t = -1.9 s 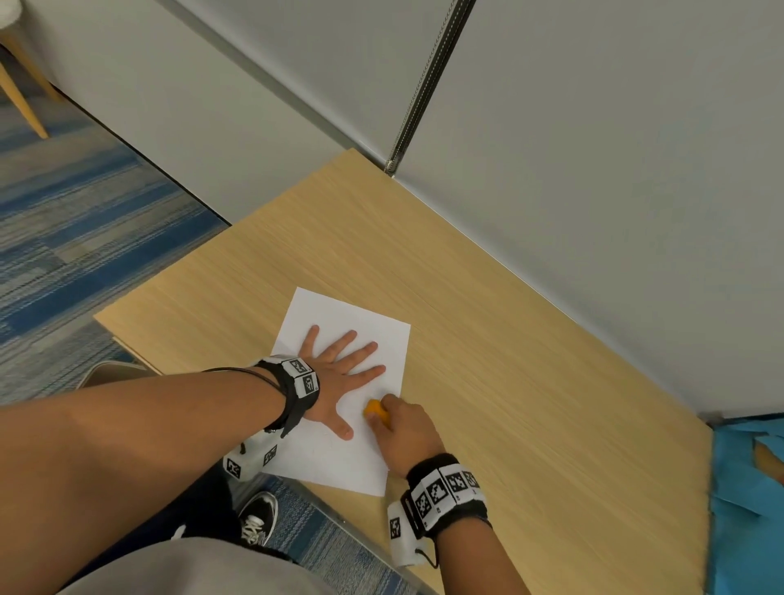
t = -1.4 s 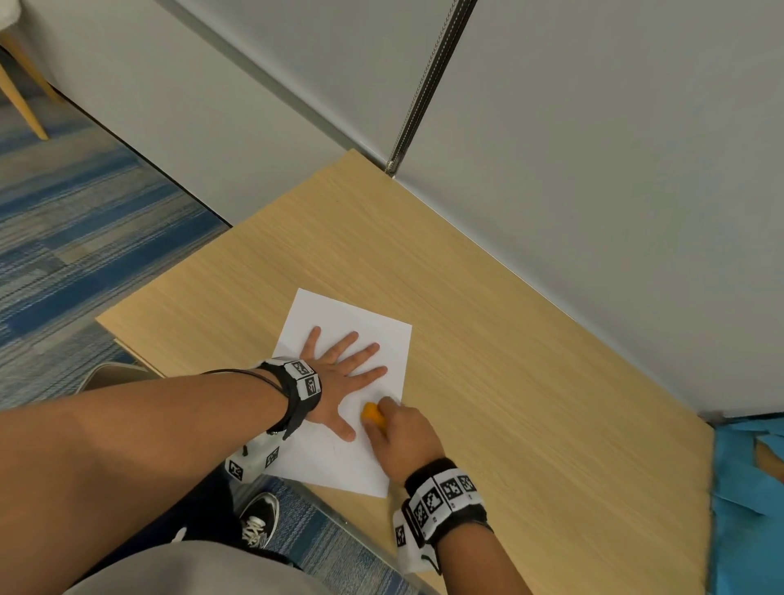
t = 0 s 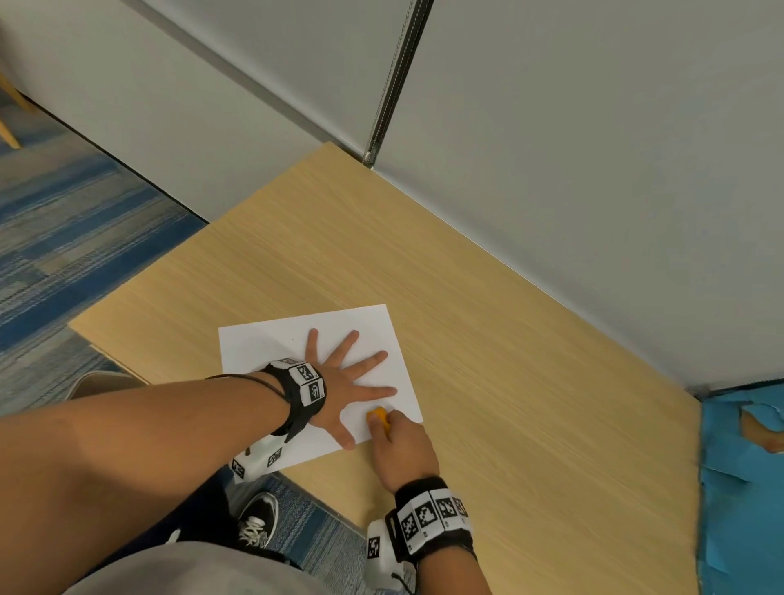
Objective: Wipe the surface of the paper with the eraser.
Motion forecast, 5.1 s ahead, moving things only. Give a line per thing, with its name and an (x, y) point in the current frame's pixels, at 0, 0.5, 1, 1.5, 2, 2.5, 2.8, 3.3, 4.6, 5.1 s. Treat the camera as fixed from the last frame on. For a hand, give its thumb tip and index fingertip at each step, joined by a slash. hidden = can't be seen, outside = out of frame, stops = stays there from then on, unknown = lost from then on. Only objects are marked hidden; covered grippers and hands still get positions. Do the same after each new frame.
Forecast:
white sheet of paper: (317, 385) (317, 385) (317, 385) (317, 385) (317, 385) (317, 385) (317, 385) (317, 385) (334, 426) (331, 430)
orange eraser: (380, 417) (377, 422) (383, 414) (381, 417) (371, 413) (380, 409) (373, 413) (381, 412) (417, 408) (397, 393)
left hand: (352, 447)/(391, 387) (351, 447)/(392, 386) (350, 447)/(391, 386) (349, 448)/(392, 387) (348, 448)/(391, 385) (345, 451)/(389, 380) (347, 451)/(390, 379) (346, 450)/(389, 378) (360, 429)/(379, 363) (350, 441)/(391, 372)
right hand: (375, 410)/(376, 436) (372, 412)/(375, 441) (376, 409)/(383, 425) (375, 415)/(386, 423) (362, 413)/(371, 418) (372, 407)/(381, 415) (366, 411)/(374, 415) (371, 412)/(381, 422) (409, 404)/(411, 420) (390, 388)/(403, 404)

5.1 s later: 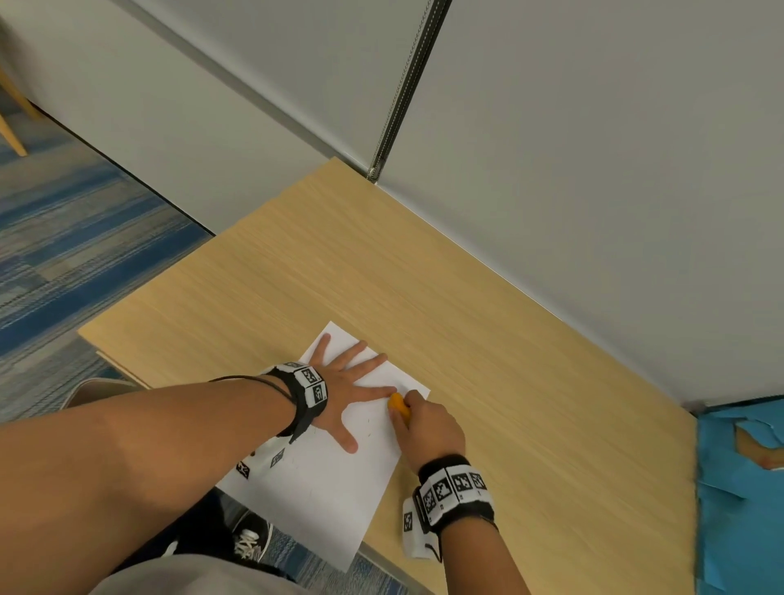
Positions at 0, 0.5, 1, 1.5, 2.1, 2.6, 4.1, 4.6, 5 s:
orange eraser: (399, 405) (402, 407) (365, 428) (402, 410) (384, 413) (361, 420) (374, 400) (388, 392) (380, 391)
left hand: (352, 452)/(393, 384) (351, 453)/(391, 385) (354, 452)/(392, 384) (353, 453)/(392, 383) (352, 454)/(390, 379) (354, 452)/(381, 361) stops
right hand: (392, 399)/(404, 416) (395, 403)/(406, 418) (360, 429)/(373, 438) (395, 406)/(406, 426) (378, 409)/(391, 428) (356, 420)/(372, 434) (368, 397)/(382, 414) (379, 388)/(388, 406) (372, 387)/(381, 405)

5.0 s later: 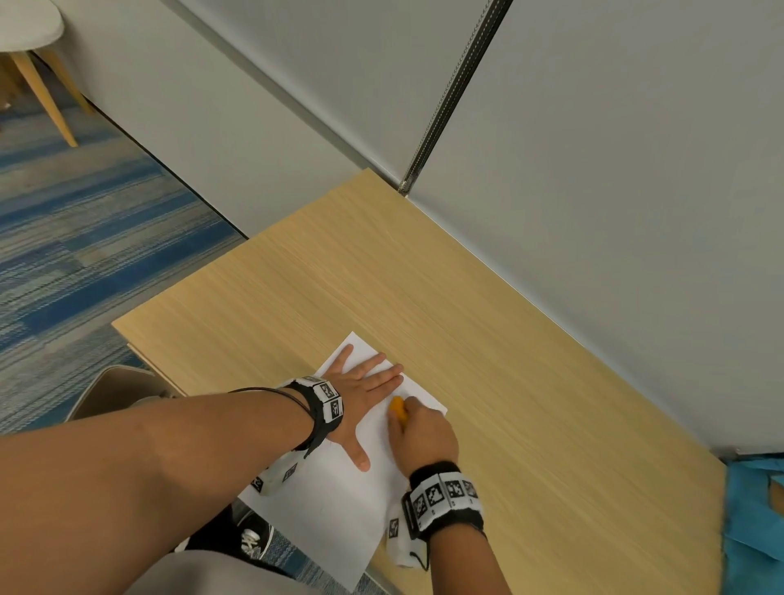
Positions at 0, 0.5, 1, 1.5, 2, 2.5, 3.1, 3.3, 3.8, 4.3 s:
orange eraser: (398, 409) (379, 415) (388, 425) (392, 411) (382, 412) (348, 423) (386, 409) (351, 421) (377, 405) (342, 421)
left hand: (365, 468)/(397, 373) (367, 470)/(398, 374) (341, 448)/(378, 376) (342, 451)/(378, 380) (341, 451)/(377, 379) (343, 450)/(376, 378) (342, 453)/(376, 377) (343, 452)/(376, 377) (342, 452)/(374, 375) (342, 450)/(372, 366)
right hand: (390, 404)/(398, 423) (375, 412)/(384, 431) (382, 418)/(391, 440) (384, 406)/(392, 423) (374, 406)/(383, 420) (344, 420)/(355, 431) (381, 401)/(388, 423) (346, 415)/(360, 433) (370, 398)/(379, 422) (334, 416)/(352, 434)

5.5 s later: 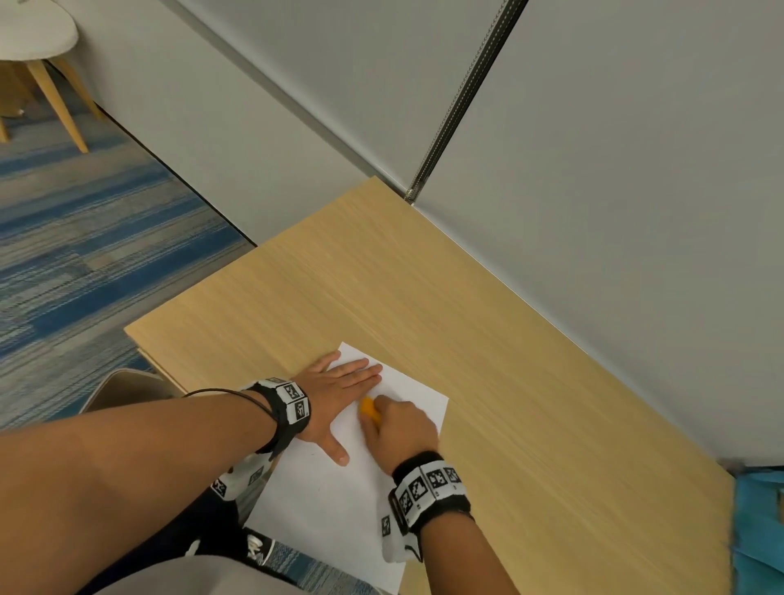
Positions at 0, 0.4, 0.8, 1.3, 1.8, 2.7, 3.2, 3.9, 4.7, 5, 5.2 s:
white sheet of paper: (354, 465) (354, 465) (354, 465) (337, 474) (332, 470) (338, 469) stops
orange eraser: (370, 410) (375, 403) (392, 413) (386, 462) (401, 434) (391, 417) (362, 429) (374, 418) (368, 418) (378, 413) (369, 422)
left hand: (348, 461)/(378, 371) (349, 460)/(378, 371) (348, 460)/(377, 370) (328, 465)/(390, 395) (318, 451)/(375, 384) (332, 448)/(384, 383) stops
right hand: (362, 403)/(377, 424) (367, 397)/(380, 422) (383, 409)/(392, 435) (378, 461)/(376, 458) (389, 434)/(395, 431) (380, 411)/(394, 412) (353, 425)/(368, 426) (366, 414)/(378, 417) (359, 416)/(370, 415) (368, 409)/(378, 411) (359, 420)/(370, 412)

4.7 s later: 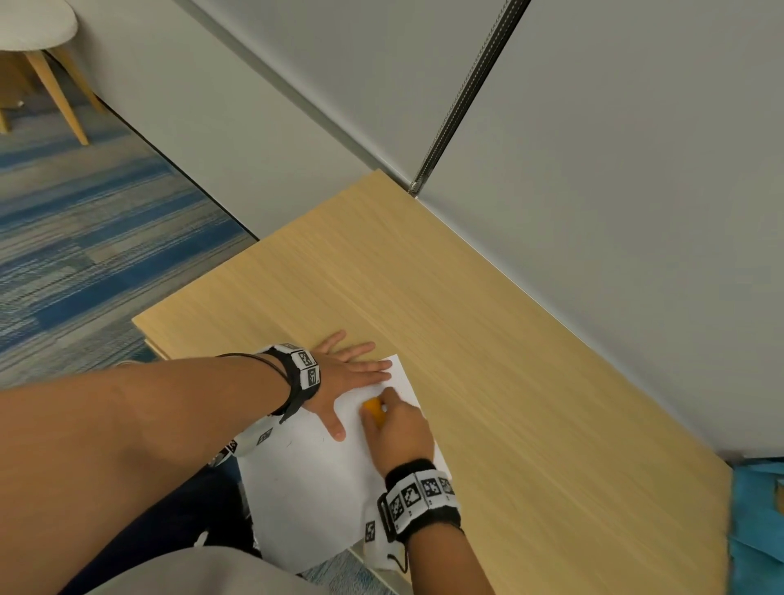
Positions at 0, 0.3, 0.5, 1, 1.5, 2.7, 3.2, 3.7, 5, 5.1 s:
orange eraser: (374, 409) (384, 404) (375, 413) (387, 395) (381, 386) (358, 410) (389, 393) (379, 382) (390, 398) (390, 397)
right hand: (365, 406)/(376, 406) (374, 400)/(384, 402) (365, 410)/(376, 403) (373, 393)/(381, 387) (370, 381)/(376, 374) (350, 409)/(359, 401) (379, 388)/(388, 382) (371, 379)/(380, 376) (381, 396)/(389, 389) (381, 393)/(388, 389)

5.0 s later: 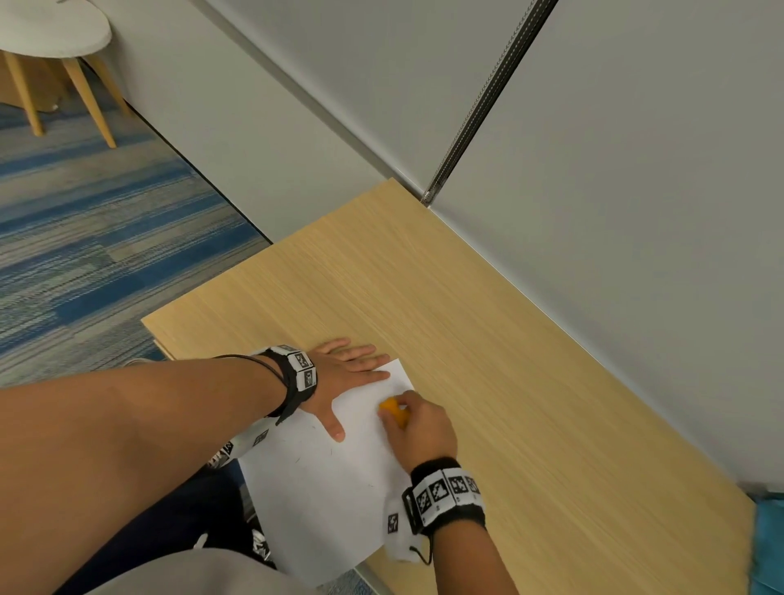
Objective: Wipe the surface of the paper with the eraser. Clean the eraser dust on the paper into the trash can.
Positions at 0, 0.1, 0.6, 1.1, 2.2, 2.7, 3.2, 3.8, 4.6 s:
white sheet of paper: (348, 466) (348, 466) (348, 466) (348, 466) (348, 466) (348, 466) (348, 466) (351, 466) (371, 441)
orange eraser: (393, 410) (393, 408) (366, 430) (390, 411) (473, 458) (459, 466) (465, 470) (476, 494) hidden
left hand: (342, 438)/(388, 368) (341, 437)/(387, 368) (342, 438)/(387, 368) (342, 437)/(387, 367) (342, 437)/(386, 368) (347, 436)/(387, 367) (347, 434)/(387, 367) (349, 431)/(390, 376) (362, 381)/(383, 343)
right hand: (383, 407)/(392, 400) (384, 404)/(391, 400) (354, 430)/(363, 416) (379, 408)/(388, 400) (484, 448)/(461, 451) (465, 457)/(449, 460) (475, 462)/(453, 462) (490, 488)/(456, 482) (480, 503)/(492, 504)

